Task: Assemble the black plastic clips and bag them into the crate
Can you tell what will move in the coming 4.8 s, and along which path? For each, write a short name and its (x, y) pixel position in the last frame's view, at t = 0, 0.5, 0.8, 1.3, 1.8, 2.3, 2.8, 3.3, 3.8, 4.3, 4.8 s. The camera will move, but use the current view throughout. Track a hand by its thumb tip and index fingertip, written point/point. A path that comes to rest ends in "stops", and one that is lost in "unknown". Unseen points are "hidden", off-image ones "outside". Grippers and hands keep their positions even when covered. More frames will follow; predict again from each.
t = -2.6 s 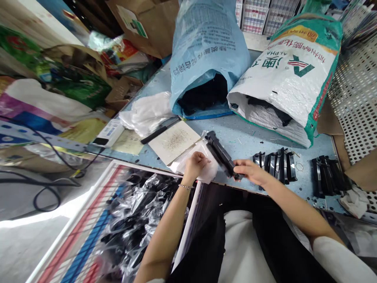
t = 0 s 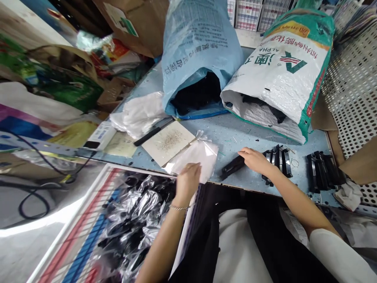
bunch of black plastic clips: (233, 167) (224, 157) (216, 168) (214, 167) (170, 189) hidden hidden hidden hidden hidden hidden
small clear plastic bag: (199, 160) (201, 159) (203, 158) (211, 164) (169, 190) hidden hidden hidden hidden hidden hidden
bunch of black plastic clips: (271, 160) (271, 160) (271, 160) (271, 160) (269, 167) (239, 163) (229, 156) (220, 170) (218, 176) (228, 170) (174, 190)
small clear plastic bag: hidden hidden hidden hidden hidden (202, 157) (203, 157) (202, 156) (208, 160) (225, 165) (172, 185)
left hand: (198, 168)/(199, 166) (205, 159)/(204, 159) (199, 162)/(205, 154) (220, 192)/(228, 179) (174, 184)/(174, 183) (207, 161)/(204, 163) (209, 159)/(209, 162) (199, 158)/(204, 156) (210, 177)/(220, 163) (218, 190)/(233, 180) (172, 195)/(173, 184)
right hand: (247, 159)/(236, 155) (234, 176)/(231, 168) (224, 175)/(220, 182) (220, 190)/(218, 179) (276, 161)/(262, 155) (250, 172)/(247, 160) (238, 168)/(237, 169) (228, 172)/(221, 181) (229, 179)/(225, 182) (239, 170)/(235, 176) (235, 188)/(228, 177)

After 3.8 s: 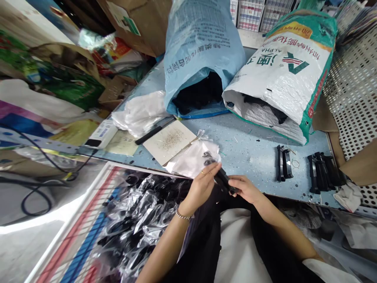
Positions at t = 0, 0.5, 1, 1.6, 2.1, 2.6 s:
bunch of black plastic clips: (220, 175) (230, 170) (177, 189) hidden hidden hidden
small clear plastic bag: (209, 160) (226, 165) (173, 184) hidden hidden hidden
bunch of black plastic clips: (284, 164) (284, 164) (284, 164) (273, 163) (223, 160) (229, 141)
left hand: (211, 176)/(221, 163) (219, 190)/(234, 180) (173, 193)/(175, 183) (156, 191)/(161, 186) (208, 173)/(208, 170) (210, 164)/(211, 164)
right hand: (230, 178)/(226, 181) (240, 170)/(236, 176) (236, 187)/(229, 176) (278, 174)/(282, 162) (231, 171)/(223, 176) (234, 152)/(233, 153)

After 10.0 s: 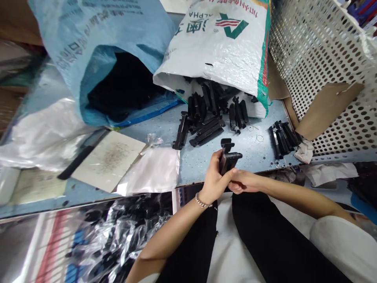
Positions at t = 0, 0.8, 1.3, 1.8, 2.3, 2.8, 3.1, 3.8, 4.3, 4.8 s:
black plastic clip: (227, 160) (221, 157) (234, 168) stops
black plastic clip: (243, 112) (243, 112) (248, 112) (233, 150) (223, 164) (212, 160) (213, 161) (212, 158) (211, 155) (211, 155)
black plastic clip: hidden hidden hidden hidden hidden hidden hidden (224, 150) (223, 162) (200, 161)
left hand: (234, 166)/(223, 152) (224, 151)/(217, 151) (225, 149)/(220, 140) (230, 156)/(231, 148) (227, 156)/(228, 159) (215, 146)/(221, 147) (213, 154)/(205, 149) (229, 149)/(227, 145) (228, 152)/(229, 157) (198, 155)/(207, 156)
right hand: (227, 172)/(230, 189) (223, 183)/(229, 177) (250, 115)/(246, 114) (241, 146)/(240, 141) (232, 151)/(231, 144) (218, 180)/(224, 173) (227, 144)/(225, 150) (236, 153)/(234, 150) (230, 140)/(232, 143) (208, 175)/(214, 181)

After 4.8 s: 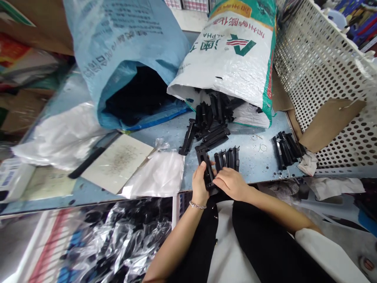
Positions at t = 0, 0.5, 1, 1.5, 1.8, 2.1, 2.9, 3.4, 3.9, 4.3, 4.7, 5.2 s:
black plastic clip: (207, 169) (200, 175) (196, 176) (196, 176) (196, 176) (196, 176) hidden hidden hidden hidden hidden hidden
black plastic clip: (216, 142) (209, 139) (212, 165) (201, 173) (182, 172) (197, 168) hidden hidden hidden hidden hidden hidden
black plastic clip: hidden hidden hidden (216, 133) (208, 132) (212, 131) (213, 166) (209, 168) hidden hidden hidden hidden
bunch of black plastic clips: hidden hidden hidden hidden hidden hidden hidden hidden hidden (210, 198) (199, 157) (170, 154)
small clear plastic bag: hidden hidden hidden hidden hidden hidden hidden hidden hidden hidden (167, 167) (159, 173)
left hand: (203, 161)/(212, 162) (201, 165)/(192, 156) (218, 167)/(208, 152) (200, 161)/(205, 165) (182, 165)/(182, 163) (199, 162)/(192, 154) (218, 162)/(216, 158) (212, 161)/(214, 160) unknown
right hand: (212, 182)/(217, 189) (219, 138)/(217, 135) (220, 160)/(219, 155) (206, 204)/(215, 192) (207, 145)/(204, 140) (218, 135)/(216, 129) (222, 163)/(221, 168) (214, 194)/(220, 183) (237, 164)/(233, 155) (228, 187)/(216, 180) (207, 178)/(208, 163) (175, 163)/(175, 167)

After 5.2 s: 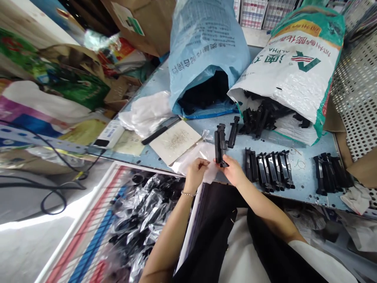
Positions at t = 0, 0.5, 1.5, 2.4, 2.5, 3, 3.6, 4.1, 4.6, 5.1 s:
bunch of black plastic clips: (220, 146) (223, 178) hidden hidden hidden hidden hidden hidden hidden hidden
bunch of black plastic clips: (252, 165) (252, 165) (250, 164) (224, 170) (228, 169) (227, 173) (232, 174) (164, 207) hidden hidden
small clear plastic bag: hidden hidden hidden (204, 159) (204, 161) (209, 159) (227, 170) (163, 207) hidden hidden
bunch of black plastic clips: (265, 170) (265, 170) (265, 170) (265, 170) (265, 170) (265, 170) (265, 170) (267, 167) (251, 172) (235, 163)
left hand: (208, 165)/(209, 166) (204, 166)/(209, 154) unknown
right hand: (224, 155)/(220, 158) (235, 178)/(226, 190) (254, 174)/(250, 165) (229, 176)/(223, 178) (229, 175)/(222, 177) (230, 176)/(225, 179) (236, 179)/(235, 183) (259, 173)/(248, 165) (257, 160)/(248, 159) (243, 170)/(241, 172)

